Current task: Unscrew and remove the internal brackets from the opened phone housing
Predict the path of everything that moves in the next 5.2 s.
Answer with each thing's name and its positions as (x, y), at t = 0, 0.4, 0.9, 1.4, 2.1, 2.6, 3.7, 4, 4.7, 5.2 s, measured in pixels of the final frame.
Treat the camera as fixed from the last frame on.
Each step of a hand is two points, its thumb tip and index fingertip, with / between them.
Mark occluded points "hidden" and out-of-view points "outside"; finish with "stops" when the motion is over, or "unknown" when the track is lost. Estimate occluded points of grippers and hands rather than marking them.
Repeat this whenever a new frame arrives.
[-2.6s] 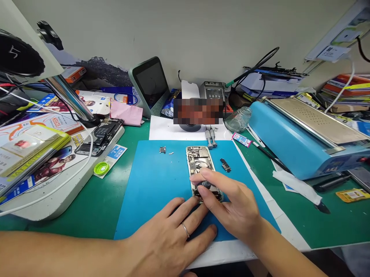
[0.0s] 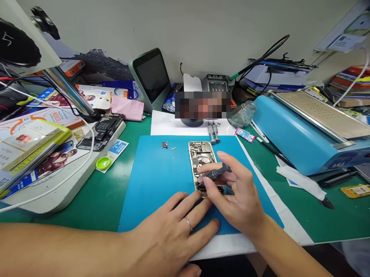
dark gray precision screwdriver: (215, 174) (222, 171) (229, 172) (229, 172) (229, 173) (228, 173) (231, 172) (233, 172) (231, 172) (228, 173)
left hand: (202, 267)/(216, 221) (202, 267)/(217, 221) (202, 270)/(218, 223) (205, 266)/(216, 215) (204, 266)/(215, 214) (192, 258)/(214, 214) (188, 254)/(215, 214) (189, 257)/(215, 215) (189, 256)/(216, 215) (189, 254)/(214, 211)
right hand: (207, 178)/(217, 153) (212, 175)/(224, 148) (217, 175)/(228, 148) (218, 176)/(228, 149) (217, 178)/(228, 150) (218, 177)/(228, 150) (221, 175)/(231, 148) (221, 175)/(232, 147) (223, 174)/(232, 151) (221, 177)/(228, 155)

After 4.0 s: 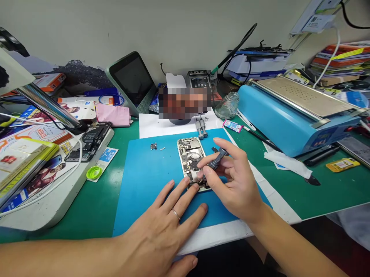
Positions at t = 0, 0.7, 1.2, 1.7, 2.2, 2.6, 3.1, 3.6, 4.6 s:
dark gray precision screwdriver: (215, 162) (213, 163) (210, 164) (211, 164) (214, 162) (213, 162) (214, 163) (221, 166) (216, 129)
left hand: (186, 250)/(207, 206) (186, 249)/(207, 206) (186, 247)/(207, 203) (187, 247)/(208, 203) (187, 246)/(207, 203) (187, 245)/(206, 203) (187, 245)/(207, 204) (198, 256)/(207, 204) (200, 251)/(203, 208)
right hand: (206, 167)/(211, 139) (207, 166)/(212, 143) (206, 169)/(208, 147) (206, 171)/(208, 149) (208, 168)/(211, 144) (208, 168)/(211, 146) (207, 170)/(212, 145) (208, 167)/(203, 156) (221, 128)/(207, 121)

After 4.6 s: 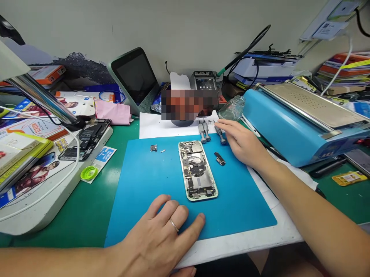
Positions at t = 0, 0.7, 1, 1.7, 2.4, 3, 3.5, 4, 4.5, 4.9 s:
silver-gray precision screwdriver: (202, 132) (202, 132) (204, 131) hidden (235, 227) hidden hidden (212, 217) (215, 218) (194, 205)
left hand: (198, 264)/(203, 217) (196, 265)/(204, 218) (196, 266)/(203, 217) (198, 270)/(204, 216) (196, 270)/(205, 217) (196, 272)/(204, 219) (196, 272)/(204, 221) (196, 271)/(205, 219) (197, 272)/(204, 219) (198, 269)/(201, 208)
right hand: (225, 133)/(210, 125) (209, 141)/(202, 142) (212, 139)/(209, 140) (269, 169)/(275, 156) (240, 208)/(217, 208) (262, 206)/(225, 189) (246, 210)/(215, 190) (220, 215)/(244, 183) (214, 205)/(240, 190) (205, 197)/(220, 184)

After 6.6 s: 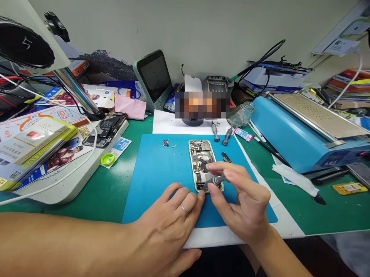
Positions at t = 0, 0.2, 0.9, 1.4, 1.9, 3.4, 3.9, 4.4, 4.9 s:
silver-gray precision screwdriver: (217, 179) (215, 180) (214, 180) (214, 177) (215, 176) (219, 169) stops
right hand: (212, 184)/(221, 174) (209, 184)/(219, 175) (215, 183)/(218, 172) (212, 183)/(218, 170) (211, 184)/(217, 166) (214, 178)/(227, 156) stops

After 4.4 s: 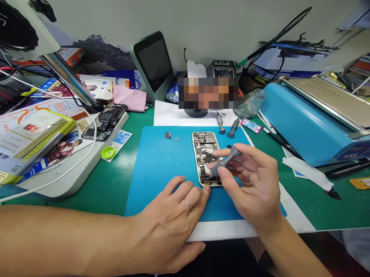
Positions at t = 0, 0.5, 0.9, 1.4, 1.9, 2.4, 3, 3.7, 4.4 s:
silver-gray precision screwdriver: (226, 160) (226, 161) (224, 167) (220, 175) (219, 173) (221, 171) (217, 176) stops
right hand: (218, 170)/(233, 146) (218, 171)/(233, 148) (217, 175)/(228, 153) (222, 181)/(229, 166) (224, 182)/(228, 162) (224, 179)/(226, 160) (217, 179)/(221, 173) (216, 179)/(220, 172) (220, 181)/(222, 169)

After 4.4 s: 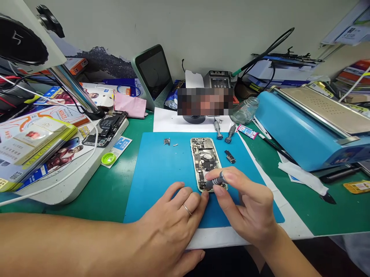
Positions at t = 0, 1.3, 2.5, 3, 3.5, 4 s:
dark gray precision screwdriver: (231, 133) (231, 133) (231, 133) (231, 137) (243, 142) (260, 142)
silver-gray precision screwdriver: (216, 182) (225, 171) (244, 138) (247, 137) (250, 135) (261, 137)
left hand: (207, 254)/(210, 195) (209, 252)/(211, 197) (204, 244)/(210, 199) (208, 255)/(210, 199) (208, 255)/(211, 200) (200, 244)/(212, 198)
right hand: (217, 186)/(218, 175) (221, 176)/(233, 159) (243, 137)/(234, 139) (231, 141)/(224, 135) (243, 134)/(239, 131) (283, 124)/(269, 127)

